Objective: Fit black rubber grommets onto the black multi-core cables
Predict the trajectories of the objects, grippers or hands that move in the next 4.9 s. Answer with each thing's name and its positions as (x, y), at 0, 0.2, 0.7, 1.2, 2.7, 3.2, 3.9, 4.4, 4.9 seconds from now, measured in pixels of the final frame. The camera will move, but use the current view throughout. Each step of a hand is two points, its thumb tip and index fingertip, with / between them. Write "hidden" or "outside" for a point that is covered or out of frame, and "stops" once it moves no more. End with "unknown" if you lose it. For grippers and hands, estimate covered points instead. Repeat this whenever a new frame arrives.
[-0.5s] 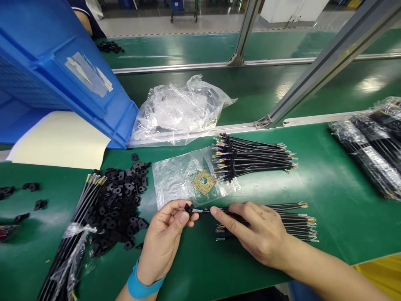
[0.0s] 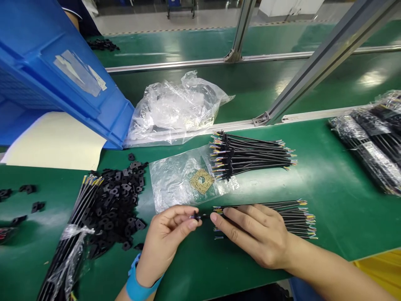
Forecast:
black rubber grommet: (196, 217) (202, 222) (207, 231) (210, 232) (245, 141) hidden hidden hidden hidden
black multi-core cable: (251, 210) (250, 214) (250, 218) (247, 222) (267, 144) hidden hidden hidden hidden
black rubber grommet: hidden hidden hidden hidden hidden hidden hidden (160, 198) (171, 204)
left hand: (196, 215)/(196, 210) (203, 223)/(201, 217) (207, 230)/(207, 226) (211, 232)/(211, 229) (190, 221)/(187, 203) (212, 239)/(213, 222) (117, 193)/(115, 185) (160, 203)/(164, 194) (175, 207)/(171, 204)
right hand: (231, 228)/(215, 217) (236, 237)/(219, 223) (221, 231)/(216, 230) (216, 234)/(213, 234) (260, 147)/(246, 141) (248, 171)/(239, 161) (236, 207)/(236, 211) (228, 191)/(219, 193) (230, 193)/(216, 186)

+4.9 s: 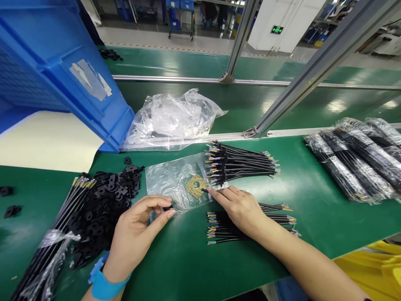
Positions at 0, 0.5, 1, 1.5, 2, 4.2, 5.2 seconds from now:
black rubber grommet: (168, 207) (177, 208) (181, 211) (184, 211) (185, 214) (207, 245) (227, 151)
black multi-core cable: (246, 201) (239, 209) (239, 213) (241, 213) (243, 218) (240, 236) (246, 155)
left hand: (173, 208)/(168, 206) (176, 207)/(177, 199) (178, 209)/(181, 200) (183, 212)/(185, 200) (183, 214)/(186, 203) (208, 254)/(213, 234) (161, 222)/(162, 211)
right hand: (223, 198)/(211, 191) (231, 212)/(211, 210) (223, 228)/(208, 220) (228, 231)/(206, 221) (224, 226)/(205, 224) (214, 242)/(209, 248) (241, 158)/(230, 154)

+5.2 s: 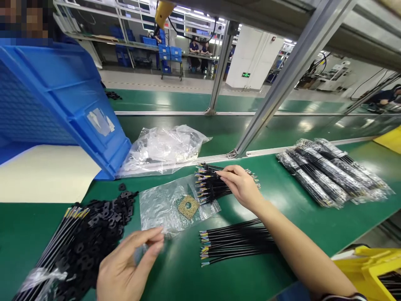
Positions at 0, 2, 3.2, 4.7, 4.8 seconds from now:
black rubber grommet: hidden hidden (136, 216) (159, 223) (161, 223)
left hand: (158, 241)/(158, 230) (123, 230)/(124, 227) (136, 222)/(135, 209) (159, 227)/(157, 221) (161, 227)/(158, 222)
right hand: (224, 177)/(216, 174) (229, 209)/(226, 209) (221, 214)/(218, 213) (208, 216)/(199, 214) (209, 216)/(200, 212)

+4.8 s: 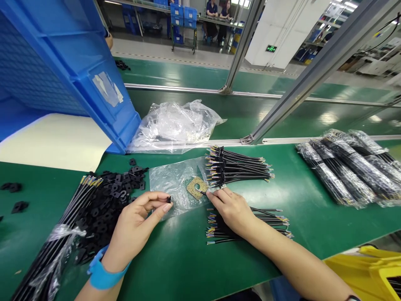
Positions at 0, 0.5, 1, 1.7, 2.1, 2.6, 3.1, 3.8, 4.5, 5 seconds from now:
black rubber grommet: (169, 200) (181, 210) (185, 215) (196, 221) (200, 228) (207, 230) (235, 171) hidden hidden hidden
black multi-core cable: (244, 207) (239, 211) (241, 213) (247, 221) (241, 227) (242, 228) (257, 170) hidden hidden hidden
black multi-core cable: hidden hidden hidden hidden hidden hidden hidden hidden (243, 208) (235, 198)
left hand: (169, 203)/(166, 198) (182, 209)/(179, 206) (188, 217)/(184, 211) (198, 224)/(193, 218) (204, 231)/(201, 227) (204, 243)/(200, 222) (127, 195)/(124, 185) (137, 188)/(138, 188) (134, 192)/(137, 188) unknown
right hand: (217, 199)/(208, 193) (219, 216)/(203, 210) (220, 216)/(202, 210) (223, 232)/(209, 222) (211, 229)/(208, 227) (211, 230)/(207, 228) (244, 173)/(239, 172) (232, 201)/(230, 198) (220, 198)/(210, 197) (215, 198)/(210, 192)

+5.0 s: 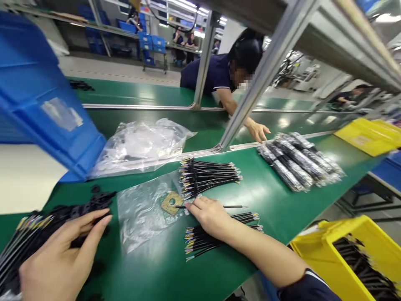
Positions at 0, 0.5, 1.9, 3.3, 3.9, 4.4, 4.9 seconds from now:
black rubber grommet: hidden hidden (160, 238) (177, 229) (171, 243) (195, 177) (197, 173)
black multi-core cable: (211, 207) (214, 209) (204, 224) (199, 217) (189, 234) (209, 177) (211, 174)
right hand: (193, 211)/(187, 206) (194, 211)/(184, 210) (186, 241)/(177, 237) (183, 227)/(182, 224) (178, 244)/(174, 240) (201, 177)/(198, 176) (204, 173)/(198, 171)

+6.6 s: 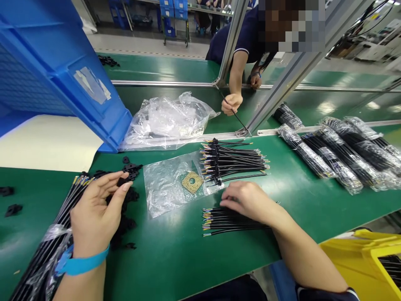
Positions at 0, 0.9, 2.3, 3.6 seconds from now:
black rubber grommet: (124, 181) (147, 189) (177, 203) (188, 223)
black multi-core cable: hidden (234, 197) (231, 206) (232, 220)
left hand: (130, 185)/(123, 175) (152, 192)/(143, 184) (178, 204)/(177, 201) (195, 228)/(191, 222)
right hand: (222, 199)/(225, 198) (209, 193)/(207, 198) (212, 208)/(197, 200) (202, 223)/(199, 223)

